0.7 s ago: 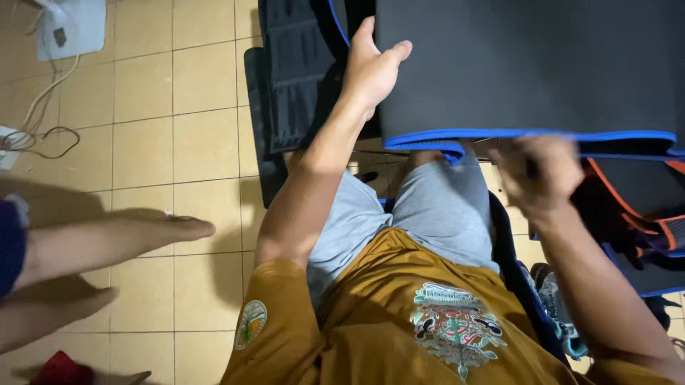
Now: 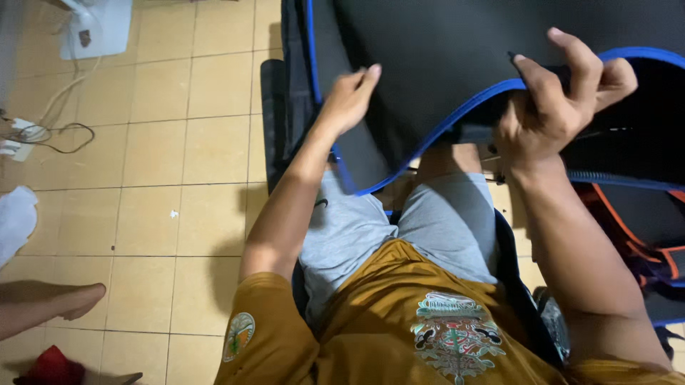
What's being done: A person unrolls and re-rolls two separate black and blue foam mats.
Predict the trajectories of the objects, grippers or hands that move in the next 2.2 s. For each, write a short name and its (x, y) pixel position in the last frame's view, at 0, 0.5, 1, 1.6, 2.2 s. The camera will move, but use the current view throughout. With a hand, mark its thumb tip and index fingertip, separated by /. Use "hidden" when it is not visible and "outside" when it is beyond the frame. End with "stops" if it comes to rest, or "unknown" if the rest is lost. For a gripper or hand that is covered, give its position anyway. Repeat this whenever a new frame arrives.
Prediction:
black foam mat with blue trim: (492, 59) (481, 63) (454, 59) (425, 55) (457, 52)
left hand: (372, 68)/(361, 66) (298, 56)/(295, 43) (294, 53)/(301, 56) (291, 58)/(302, 67) outside/(319, 8)
right hand: (542, 86)/(517, 63) (493, 213)/(514, 220) outside outside outside

